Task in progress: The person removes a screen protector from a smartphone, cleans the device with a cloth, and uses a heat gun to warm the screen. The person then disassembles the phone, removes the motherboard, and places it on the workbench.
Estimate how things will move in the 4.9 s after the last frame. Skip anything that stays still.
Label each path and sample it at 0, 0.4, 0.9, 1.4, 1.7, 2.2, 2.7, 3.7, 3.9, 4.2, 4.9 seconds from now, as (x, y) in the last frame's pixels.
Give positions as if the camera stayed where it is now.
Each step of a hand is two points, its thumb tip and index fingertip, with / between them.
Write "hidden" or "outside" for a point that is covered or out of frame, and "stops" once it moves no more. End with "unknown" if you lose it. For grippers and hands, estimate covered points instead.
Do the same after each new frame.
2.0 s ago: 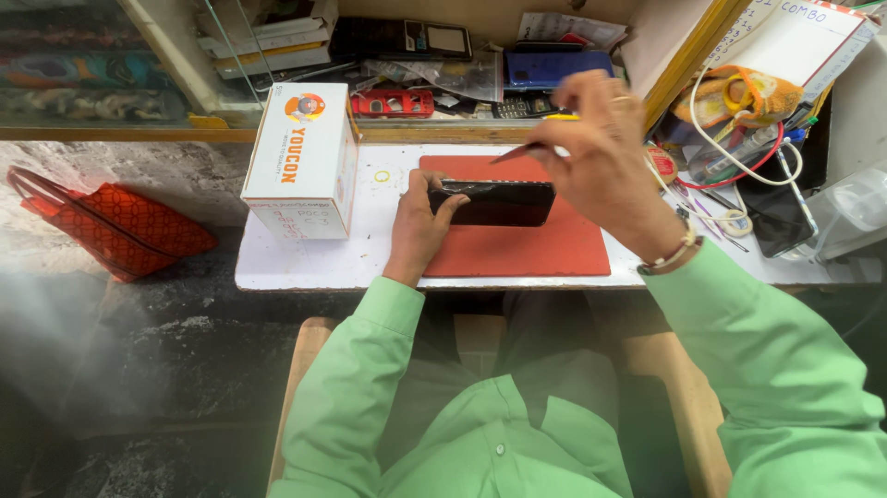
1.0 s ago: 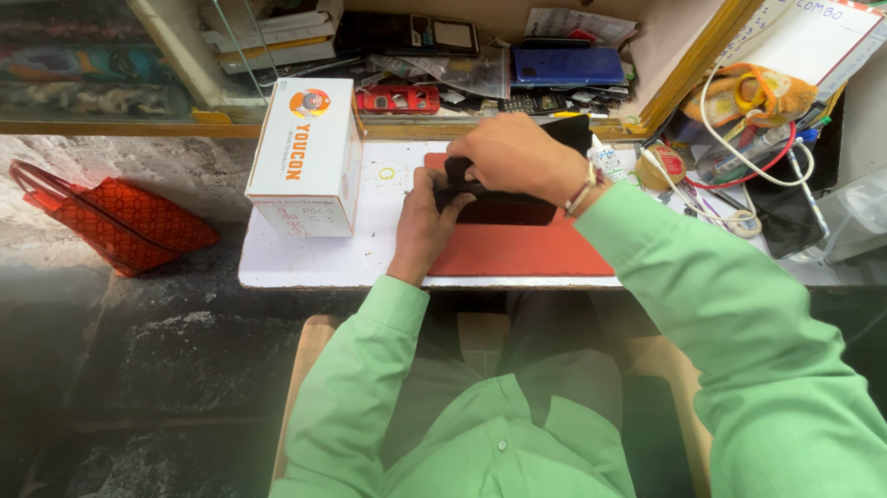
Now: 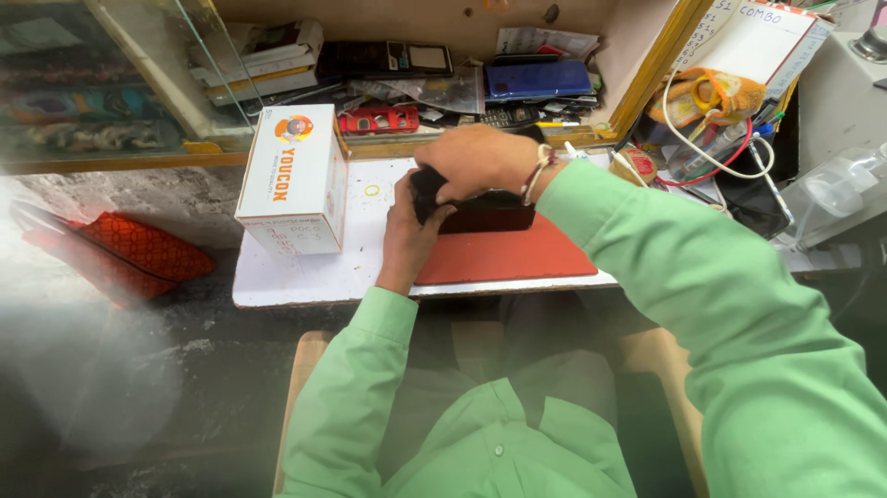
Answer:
black smartphone with cracked screen: (480, 217) (479, 220) (480, 218) (473, 179) (479, 182) (475, 187) (481, 194) (483, 200) (482, 200) (484, 199) (487, 194)
thin black plastic sheet: (496, 155) (500, 161) (498, 163) (525, 160) (534, 182) (529, 184) (536, 190) (569, 155) (572, 133) (574, 101) (558, 116)
left hand: (449, 206)/(424, 173) (435, 194)/(424, 182) (455, 203)/(433, 179) (464, 150)/(444, 124) (489, 152)/(475, 124) (484, 162)/(488, 137) (494, 170)/(491, 152) (498, 175)/(494, 160) (497, 174)/(495, 155) (500, 175)/(501, 158) (495, 164)/(489, 147)
right hand: (450, 192)/(438, 170) (458, 187)/(453, 180) (464, 180)/(457, 174) (513, 149)/(513, 134) (526, 168)/(527, 148) (521, 172)/(521, 153) (525, 161)/(528, 152) (515, 142)/(519, 129) (499, 142)/(496, 129) (480, 146)/(483, 139) (491, 121)/(494, 108)

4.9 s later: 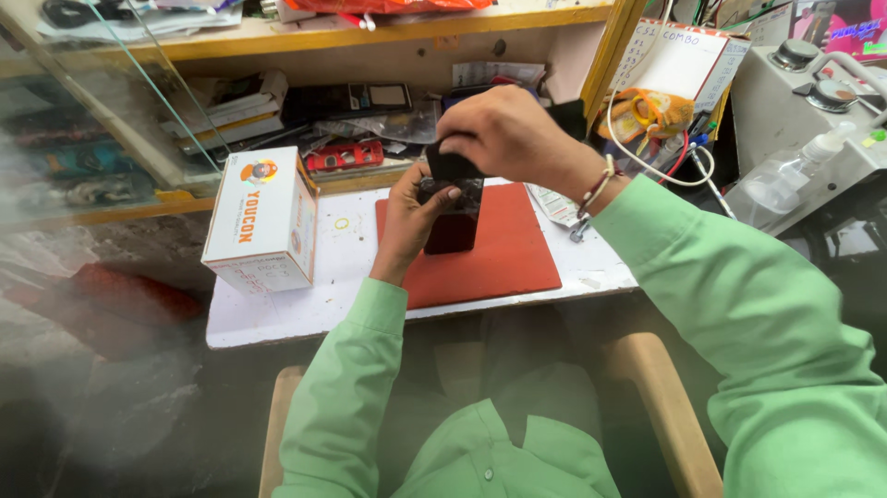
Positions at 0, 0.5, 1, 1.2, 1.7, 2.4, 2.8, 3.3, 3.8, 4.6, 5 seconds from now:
thin black plastic sheet: (507, 142) (486, 155) (490, 153) (502, 160) (526, 196) (525, 203) (525, 200) (479, 177) (462, 168) (476, 144) (478, 163)
left hand: (458, 190)/(452, 174) (457, 194)/(451, 183) (453, 175)/(449, 181) (453, 173)/(449, 179) (452, 175)/(447, 181) (451, 175)/(448, 181) (452, 176)/(449, 183) (431, 173)/(447, 178) (417, 178)/(423, 174) stops
right hand: (445, 151)/(447, 139) (479, 164)/(460, 124) (500, 159)/(494, 125) (507, 163)/(514, 131) (527, 192)/(533, 161) (526, 200)/(536, 173) (526, 193)/(533, 167) (483, 178)/(455, 141) (475, 169)/(443, 129) (517, 153)/(545, 107) (507, 167)/(518, 150)

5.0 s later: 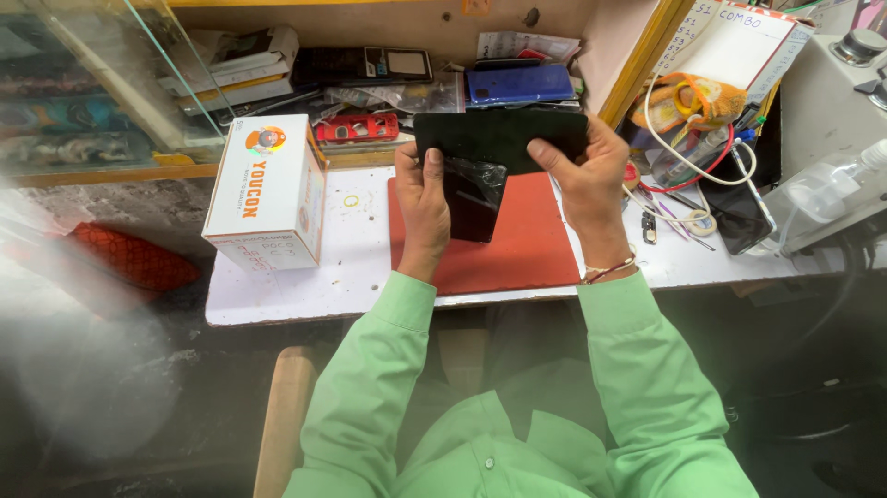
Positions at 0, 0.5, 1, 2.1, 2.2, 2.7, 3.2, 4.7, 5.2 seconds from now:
thin black plastic sheet: (500, 141) (509, 150) (496, 143) (497, 159) (497, 160) (488, 160) (496, 167) (491, 174) (488, 174)
left hand: (433, 154)/(435, 152) (436, 145)/(439, 152) (427, 149)/(432, 152) (429, 156)/(433, 161) (430, 157)/(434, 162) (424, 168)/(429, 170) (429, 163)/(431, 167) (425, 174)/(429, 179) (423, 179)/(427, 182)
right hand: (532, 148)/(545, 130) (522, 174)/(534, 157) (514, 162)/(522, 145) (513, 181)/(516, 160) (512, 184)/(515, 161) (510, 174)/(511, 159) (511, 189)/(514, 170) stops

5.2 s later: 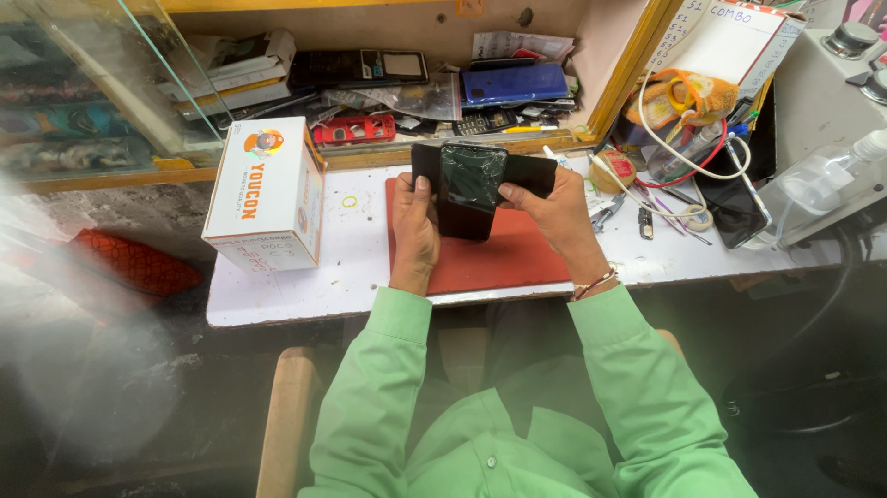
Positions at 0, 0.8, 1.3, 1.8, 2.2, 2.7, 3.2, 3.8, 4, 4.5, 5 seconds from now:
thin black plastic sheet: (485, 173) (490, 186) (479, 180) (484, 186) (487, 192) (481, 192) (479, 190) (486, 200) (485, 201) (476, 195) (484, 203)
left hand: (421, 179)/(425, 182) (428, 178)/(431, 182) (420, 187)/(425, 192) (423, 190)/(426, 196) (426, 188)/(430, 196) (421, 192)/(424, 199) (421, 195)/(426, 199) stops
right hand: (505, 187)/(504, 171) (504, 202)/(506, 183) (500, 193)/(501, 178) (504, 201)/(503, 187) (502, 208)/(502, 191) (499, 208)/(500, 195) (500, 204)/(501, 191) (500, 218)/(500, 207) (499, 219)/(500, 208) (496, 212)/(495, 201) (496, 224)/(498, 215)

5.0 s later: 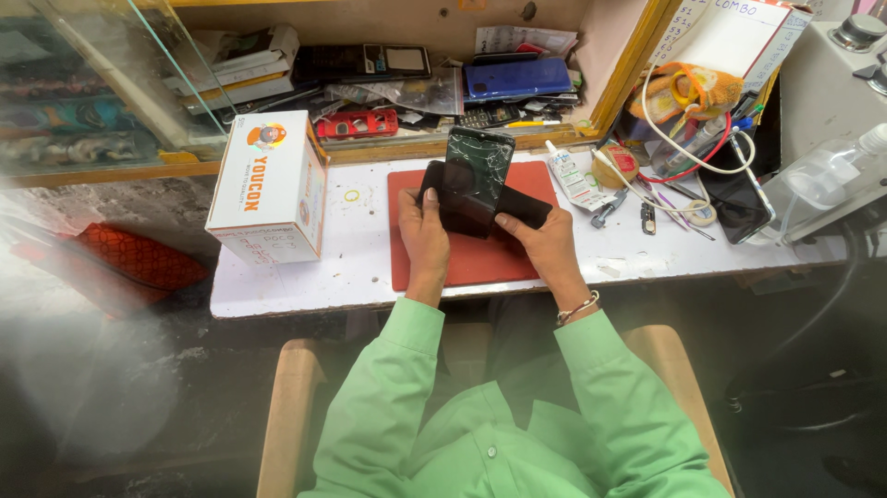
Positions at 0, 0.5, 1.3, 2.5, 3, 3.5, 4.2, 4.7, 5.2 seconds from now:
black smartphone with cracked screen: (474, 180) (472, 181) (464, 178) (455, 186) (465, 186) (459, 188) (450, 189) stops
thin black plastic sheet: (486, 198) (488, 201) (497, 206) (487, 207) (483, 200) (478, 202) (469, 195) stops
left hand: (430, 191)/(434, 197) (458, 170)/(412, 144) (479, 151)/(463, 121) (454, 144)/(443, 120) (470, 150)/(459, 123) (456, 149)/(446, 122) (441, 146)/(432, 121) (424, 142)/(417, 118) (438, 144)/(433, 118)
right hand: (499, 219)/(500, 210) (498, 226)/(499, 218) (507, 206)/(505, 190) (509, 223)/(510, 209) (492, 209)/(481, 186) (491, 218)/(487, 191) (496, 218)/(482, 181) (496, 227)/(495, 198) (490, 220)/(474, 184)

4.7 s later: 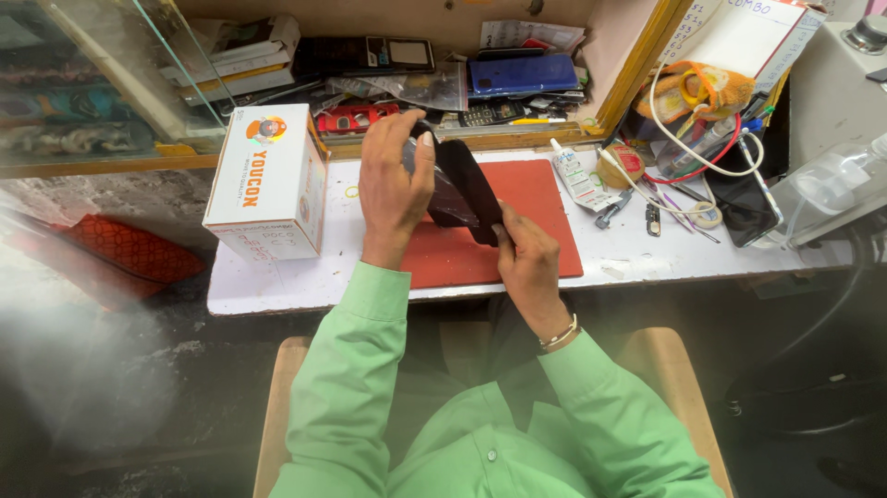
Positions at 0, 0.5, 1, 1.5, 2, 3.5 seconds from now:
thin black plastic sheet: (470, 188) (468, 188) (453, 189) (449, 176) (438, 179) (542, 196)
left hand: (427, 138)/(420, 114) (442, 140)/(436, 114) (418, 138)/(412, 113) (424, 141)/(419, 114) (402, 136)/(398, 114) (392, 133)/(404, 117)
right hand: (499, 225)/(499, 196) (493, 218)/(476, 182) (496, 236)/(485, 189) (485, 229)/(467, 177) (483, 243)/(468, 189) (589, 232)/(597, 205)

